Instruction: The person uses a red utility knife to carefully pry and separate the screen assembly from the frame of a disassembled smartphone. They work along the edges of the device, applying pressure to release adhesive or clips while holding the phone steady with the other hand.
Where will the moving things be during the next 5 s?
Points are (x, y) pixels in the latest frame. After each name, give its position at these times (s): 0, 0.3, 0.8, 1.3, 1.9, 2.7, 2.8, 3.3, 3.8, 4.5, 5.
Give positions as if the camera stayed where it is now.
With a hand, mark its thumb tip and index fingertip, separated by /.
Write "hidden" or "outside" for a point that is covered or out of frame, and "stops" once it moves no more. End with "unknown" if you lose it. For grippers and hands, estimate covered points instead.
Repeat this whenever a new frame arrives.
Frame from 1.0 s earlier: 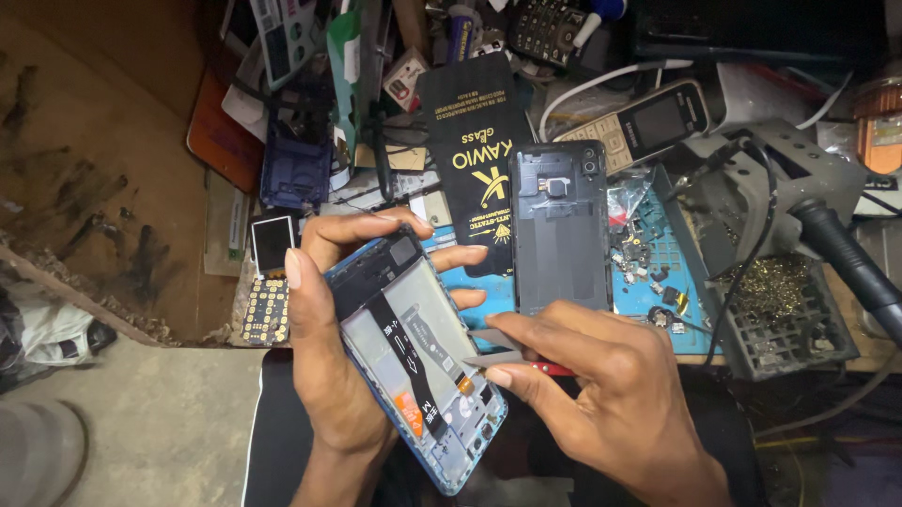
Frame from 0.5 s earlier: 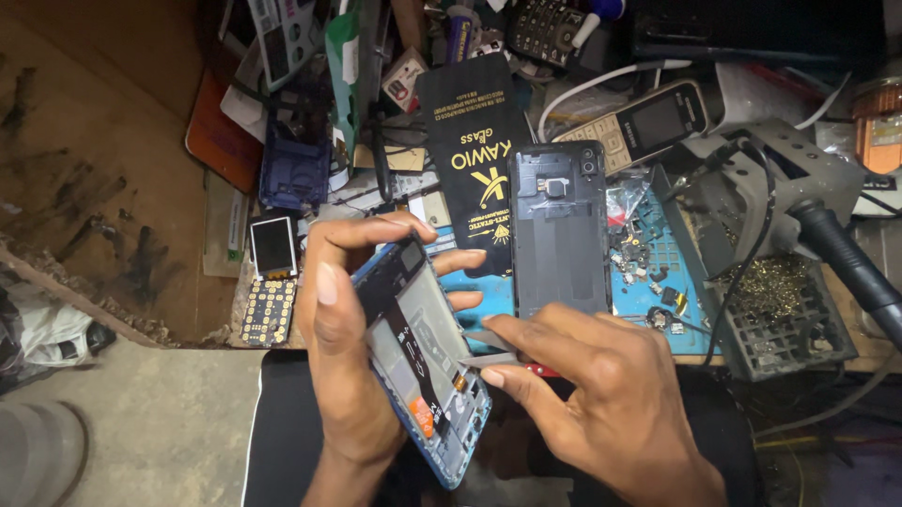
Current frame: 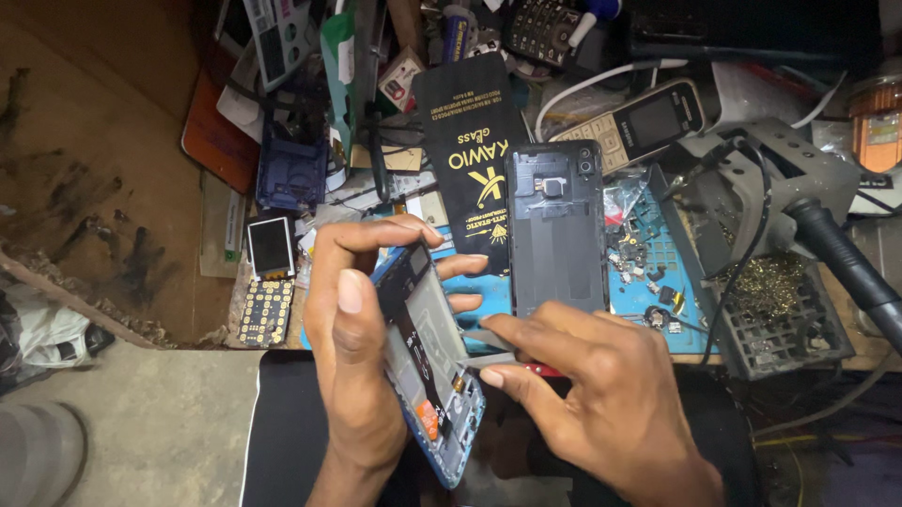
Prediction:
left hand: (340, 285)/(406, 235) (318, 300)/(399, 241) (326, 306)/(401, 241) (342, 317)/(411, 245) (284, 314)/(381, 249) (275, 353)/(359, 254) (275, 350)/(356, 255) (280, 352)/(361, 260) (271, 343)/(356, 255) (268, 351)/(357, 260) (290, 351)/(367, 255)
right hand: (490, 378)/(493, 328) (493, 371)/(498, 324) (490, 364)/(496, 326) (494, 360)/(494, 319) (493, 362)/(497, 330) (483, 344)/(487, 324) (484, 347)/(490, 324) (483, 344)/(494, 311) (481, 352)/(491, 315) stops

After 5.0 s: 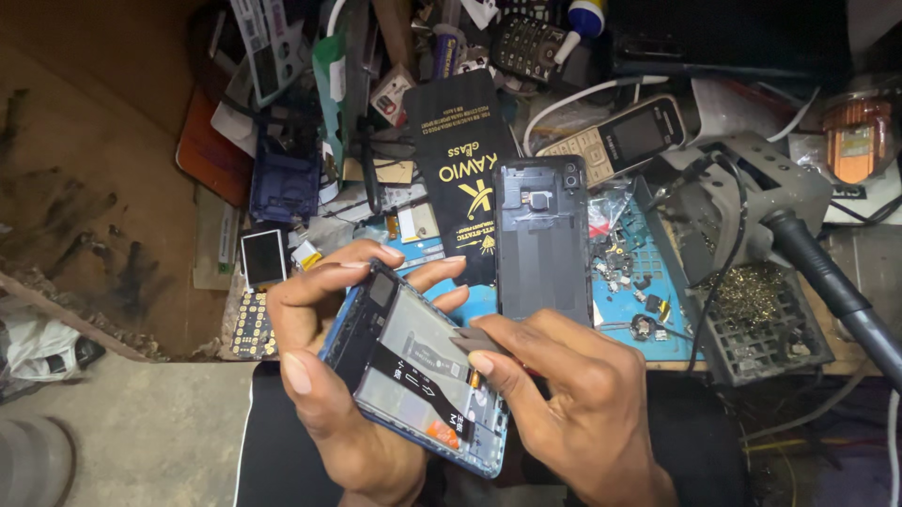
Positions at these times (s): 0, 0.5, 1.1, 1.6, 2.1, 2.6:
left hand: (284, 360)/(359, 264) (289, 371)/(366, 267) (261, 348)/(356, 265) (262, 352)/(355, 262) (254, 357)/(356, 258) (257, 359)/(355, 259)

